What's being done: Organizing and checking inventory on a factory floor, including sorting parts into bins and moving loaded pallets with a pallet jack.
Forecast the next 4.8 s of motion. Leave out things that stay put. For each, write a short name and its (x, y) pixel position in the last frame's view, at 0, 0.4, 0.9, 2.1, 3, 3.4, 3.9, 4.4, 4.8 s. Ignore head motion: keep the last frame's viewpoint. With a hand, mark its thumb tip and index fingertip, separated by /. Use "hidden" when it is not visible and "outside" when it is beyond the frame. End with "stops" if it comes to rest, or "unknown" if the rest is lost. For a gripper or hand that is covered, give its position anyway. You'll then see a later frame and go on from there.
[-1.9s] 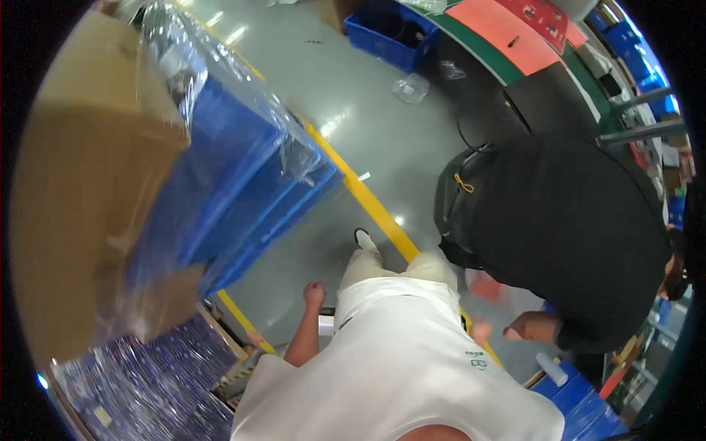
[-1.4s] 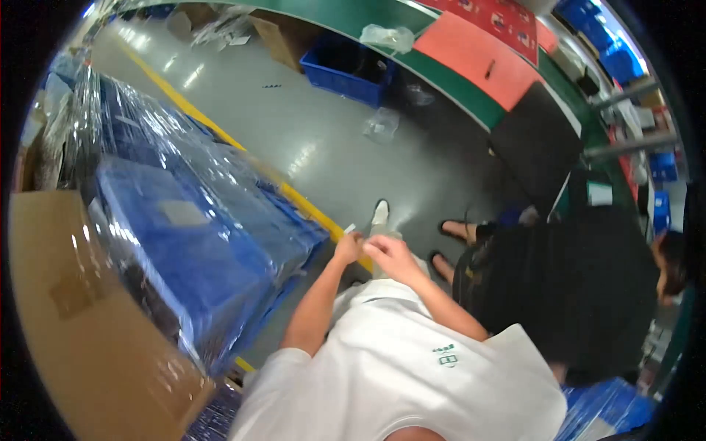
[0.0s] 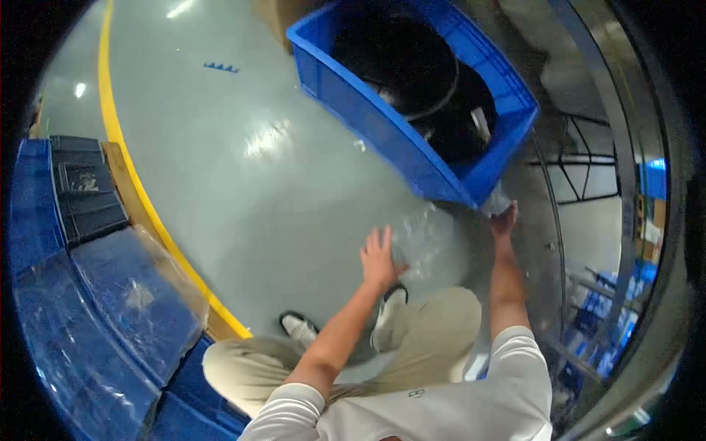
clear plastic bag: (422, 237) (361, 246) (273, 384) hidden hidden hidden hidden (127, 9) (146, 12)
small clear plastic bag: (496, 201) (426, 227) hidden hidden hidden hidden hidden hidden hidden
left hand: (401, 263)/(385, 227) (343, 272)/(334, 268) (292, 416)/(297, 399) unknown
right hand: (484, 195)/(495, 185) (425, 244)/(429, 243) outside unknown

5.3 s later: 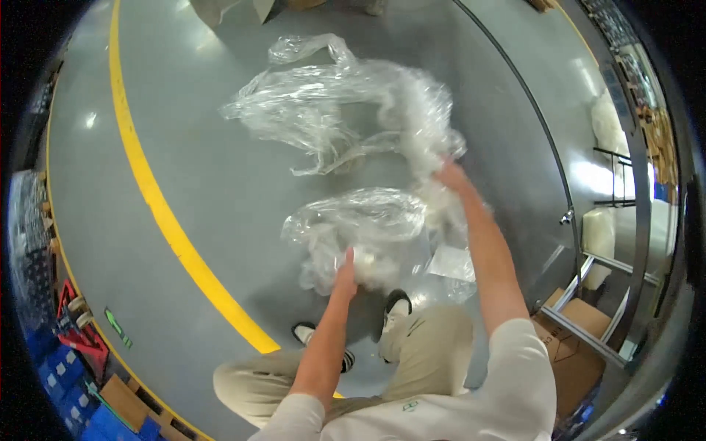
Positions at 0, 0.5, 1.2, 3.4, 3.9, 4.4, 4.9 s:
long piece of clear stretch wrap: (353, 97) (212, 238) hidden outside hidden hidden hidden
dark printed cardboard sheet: (232, 10) (232, 10) (232, 10) (232, 10) (232, 10) outside hidden
left hand: (347, 252)/(354, 253) (279, 345)/(294, 338) unknown
right hand: (424, 182)/(433, 161) (290, 411)/(279, 391) unknown

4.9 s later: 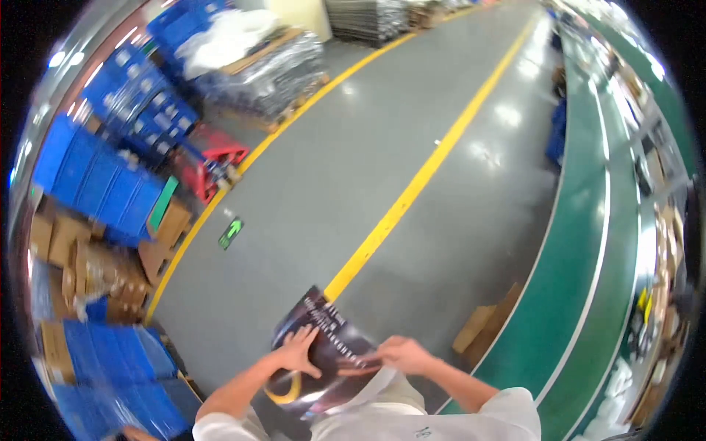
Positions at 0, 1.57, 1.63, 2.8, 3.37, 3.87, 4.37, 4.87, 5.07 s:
dark printed cardboard sheet: (322, 358) outside outside hidden hidden hidden hidden hidden hidden
left hand: (321, 372)/(321, 328) outside outside (273, 330)/(277, 331) (190, 178)/(195, 179) (153, 128)/(153, 130) (157, 102)/(157, 109) (147, 117)/(147, 125) (148, 122)/(148, 131)
right hand: (385, 357)/(375, 355) (329, 299)/(330, 299) (352, 298)/(352, 298) (325, 239)/(327, 243) (350, 209)/(352, 208) (273, 93)/(277, 93) (169, 98)/(170, 100) (160, 105)/(165, 113) (163, 108)/(166, 117)

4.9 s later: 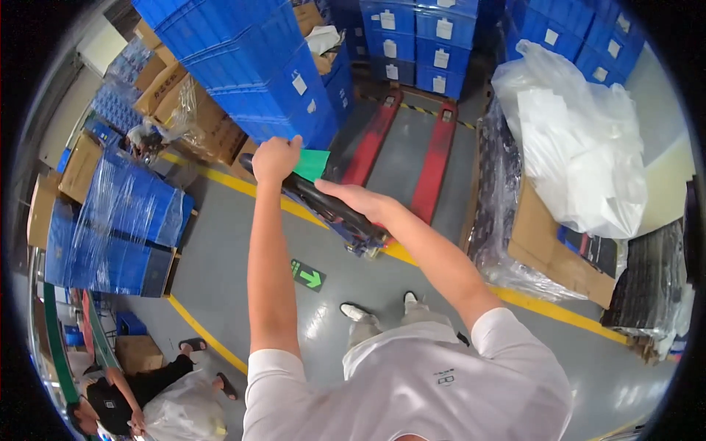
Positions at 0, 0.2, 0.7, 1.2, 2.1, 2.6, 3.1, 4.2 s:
red pallet jack with blue handle: (375, 226) (377, 223) (377, 225) (377, 229) (383, 266) (377, 279) (372, 291) (335, 338)
left hand: (298, 139)/(287, 149) (279, 169)/(270, 180) (296, 357)/(295, 357) (339, 378)/(326, 374) (315, 421)/(306, 402) (296, 414)/(294, 400) (293, 425)/(292, 413) outside
right hand: (319, 186)/(315, 206) (300, 230)/(299, 237) (340, 394)/(334, 372) (366, 390)/(365, 380) (332, 429)/(332, 425) (312, 440)/(312, 436) outside/(311, 440) outside

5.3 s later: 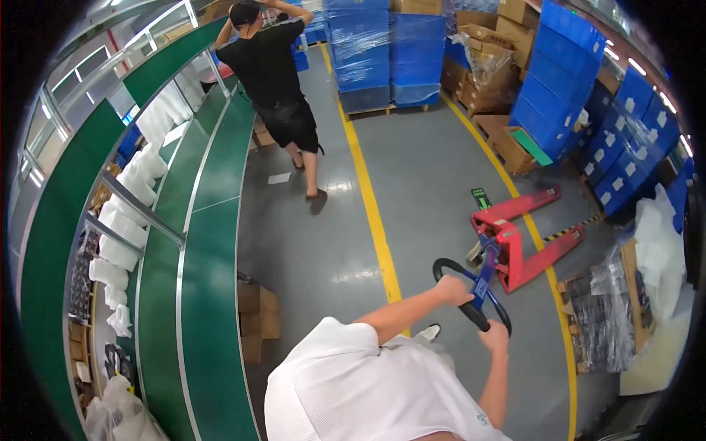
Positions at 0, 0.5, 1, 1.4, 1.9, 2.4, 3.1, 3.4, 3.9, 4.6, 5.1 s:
red pallet jack with blue handle: (500, 243) (464, 264) (458, 326) (463, 379) (443, 428) outside outside (555, 437) outside hidden hidden
left hand: (473, 296)/(456, 295) (410, 268)/(398, 271) (328, 286)/(333, 302) (335, 391)/(343, 398) (350, 435)/(353, 432) outside outside outside outside unknown
right hand: (482, 330)/(487, 324) (414, 337)/(427, 330) (370, 386)/(382, 367) outside/(421, 438) outside outside (573, 425)/(571, 422) (594, 416)/(592, 414) (613, 413)/(612, 412) unknown

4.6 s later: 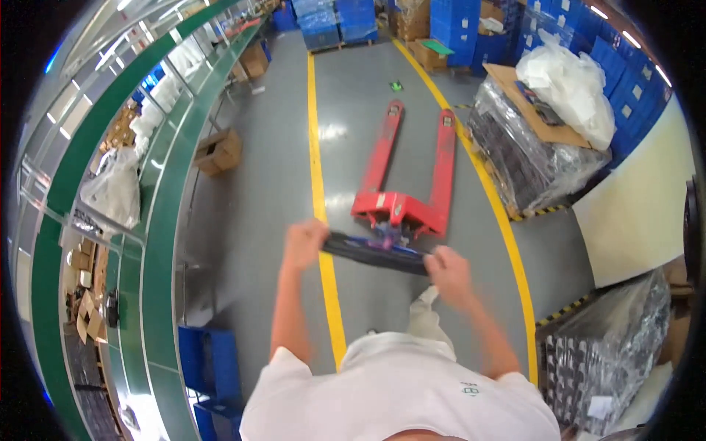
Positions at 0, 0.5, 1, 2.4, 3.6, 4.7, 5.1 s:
red pallet jack with blue handle: (399, 209) (396, 293) (398, 330) (419, 284) (519, 182) (445, 63) (413, 40)
left hand: (326, 223)/(324, 235) (317, 290)/(321, 299) (498, 409)/(491, 398) (446, 312)/(450, 313) (524, 136)/(523, 140) (439, 53)/(440, 57) (394, 34)/(396, 38)
right hand: (431, 256)/(440, 260) (438, 308)/(436, 310) (561, 311)/(553, 316) outside (597, 163)/(588, 164) (489, 49)/(485, 53) (444, 25)/(439, 29)

